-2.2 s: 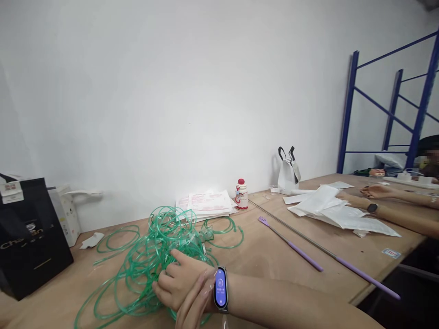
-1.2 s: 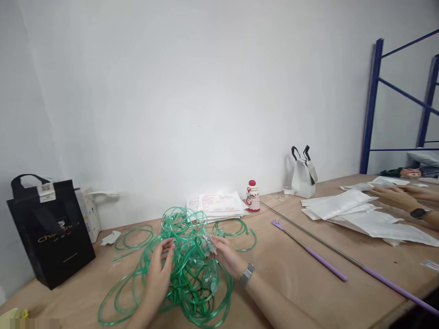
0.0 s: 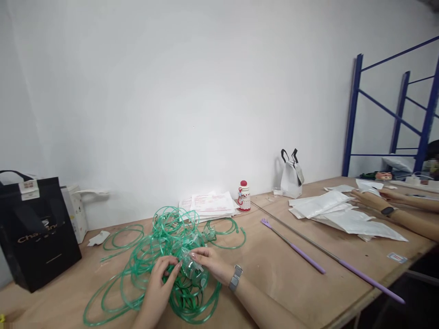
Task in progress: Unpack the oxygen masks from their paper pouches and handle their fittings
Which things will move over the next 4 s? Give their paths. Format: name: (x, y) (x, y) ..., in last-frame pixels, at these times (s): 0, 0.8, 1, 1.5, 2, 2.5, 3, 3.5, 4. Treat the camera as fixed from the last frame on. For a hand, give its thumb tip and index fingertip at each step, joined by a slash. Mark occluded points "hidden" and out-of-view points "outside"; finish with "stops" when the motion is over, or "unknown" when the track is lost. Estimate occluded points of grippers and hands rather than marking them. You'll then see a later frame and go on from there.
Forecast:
clear green oxygen mask: (191, 264) (184, 268) (188, 252) (193, 248) (188, 262) (191, 256) (195, 250) (193, 252) (200, 246)
left hand: (181, 263)/(180, 265) (178, 265)/(174, 271) (177, 263)/(173, 270) (183, 266)/(182, 272) (182, 266)/(180, 282) (187, 266)/(187, 281) (190, 269)/(190, 285) (191, 270)/(192, 287) (192, 269)/(190, 291)
right hand: (191, 255)/(187, 256) (186, 283)/(181, 256) (188, 265)/(186, 247) (193, 253)/(191, 241) (187, 276)/(182, 250) (191, 256)/(191, 240) (197, 250)/(196, 238) (193, 255)/(192, 244) (202, 246)/(199, 243)

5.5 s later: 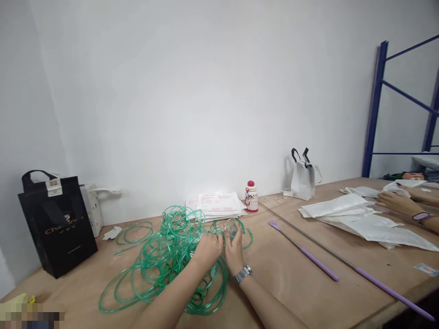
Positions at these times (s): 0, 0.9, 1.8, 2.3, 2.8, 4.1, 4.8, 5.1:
tangle of green tubing and masks: (176, 259) (176, 258) (177, 257) (177, 254) (181, 255) (193, 251) stops
left hand: (220, 249)/(219, 240) (215, 253)/(214, 248) (214, 255)/(214, 260) (201, 266)/(204, 269) (180, 281)/(186, 279) (174, 240)/(170, 232) unknown
right hand: (226, 230)/(233, 221) (226, 229)/(229, 221) (231, 228)/(231, 226) (209, 233)/(205, 228) (218, 231)/(212, 227) (190, 243)/(180, 244) (188, 237)/(182, 237) (186, 238)/(181, 238)

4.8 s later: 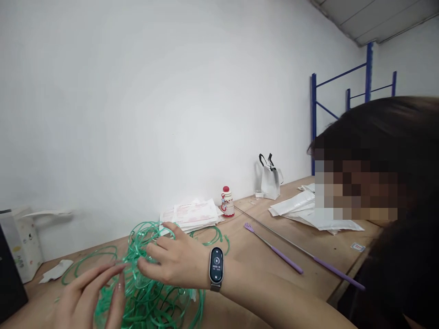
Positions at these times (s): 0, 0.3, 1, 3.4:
right hand: (152, 260)/(145, 262) (150, 262)/(144, 262) (171, 263)/(162, 256) (123, 282)/(115, 281)

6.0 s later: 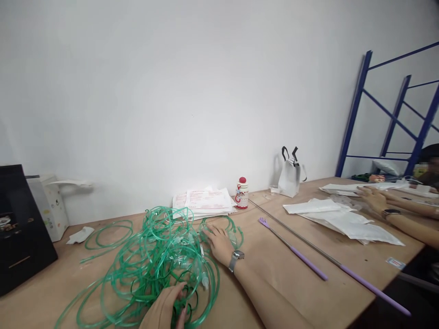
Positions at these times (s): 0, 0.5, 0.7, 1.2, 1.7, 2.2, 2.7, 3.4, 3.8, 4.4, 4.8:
clear green oxygen mask: (204, 236) (214, 239) (212, 232) (179, 191) (217, 226) stops
clear green oxygen mask with tube: hidden hidden hidden hidden (155, 220) (155, 220) (149, 224) (155, 207) (157, 213) (153, 215) (143, 213)
left hand: (183, 304)/(185, 283) (155, 223)/(153, 217) (142, 196)/(143, 194) (176, 210)/(170, 198) (143, 225)/(137, 227) (143, 235)/(140, 232) (148, 227)/(146, 224) (155, 201)/(160, 202) (161, 205)/(160, 215) (157, 208)/(158, 211) (146, 201)/(145, 208)
right hand: (209, 240)/(201, 231) (216, 233)/(218, 241) (212, 224)/(214, 231) (194, 188)/(193, 197) (210, 214)/(213, 216) (196, 218)/(197, 221) (192, 223)/(191, 226) (169, 213)/(164, 209) (162, 228)/(168, 212) (165, 218)/(171, 216) (165, 224)/(166, 233)

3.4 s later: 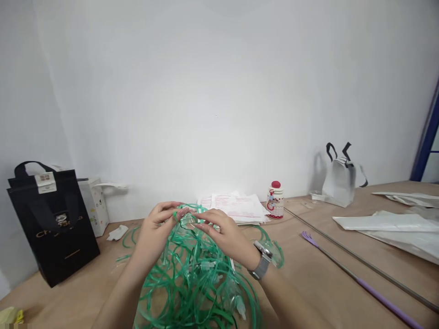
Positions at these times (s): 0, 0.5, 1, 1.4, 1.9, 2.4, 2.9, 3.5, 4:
clear green oxygen mask with tube: (184, 219) (186, 226) (183, 228) (171, 226) (165, 223) (186, 227) (168, 217) (164, 219) (172, 217)
green elastic strap: hidden hidden (191, 224) (184, 226) (182, 226) (179, 236) (175, 248) (237, 214) (190, 241)
left hand: (182, 210)/(188, 210) (188, 214)/(187, 225) (185, 217)/(185, 219) (174, 209)/(172, 215) (165, 207)/(164, 211) (189, 216)/(191, 208) (167, 203)/(164, 201) (162, 203)/(158, 203) (169, 204)/(163, 201)
right hand: (197, 224)/(191, 219) (190, 240)/(196, 222) (193, 229)/(200, 227) (193, 236)/(195, 247) (197, 240)/(199, 252) (194, 225)/(202, 232) (197, 229)/(198, 242) (293, 174)/(292, 189) (189, 248)/(187, 233)

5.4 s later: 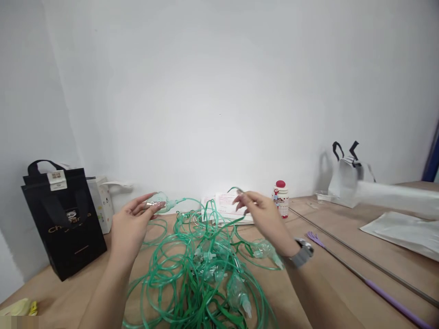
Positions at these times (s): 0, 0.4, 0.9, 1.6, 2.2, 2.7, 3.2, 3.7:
clear green oxygen mask with tube: (160, 203) (154, 202) (193, 221) (205, 222) (208, 222) (212, 222) (214, 222) (212, 233)
green elastic strap: (230, 222) (323, 198) (360, 293) stops
left hand: (162, 202)/(155, 194) (157, 202)/(150, 199) (192, 220)/(188, 221) (201, 225)/(203, 229) (206, 226)/(206, 233) (211, 227)/(213, 226) (207, 223)/(217, 226) (213, 233)/(213, 252)
right hand: (240, 194)/(234, 204) (379, 173)/(352, 170) (237, 197)/(233, 190) (216, 215)/(206, 216) (219, 213)/(210, 220) (221, 212)/(214, 221) (218, 219)/(225, 217) (210, 245)/(220, 245)

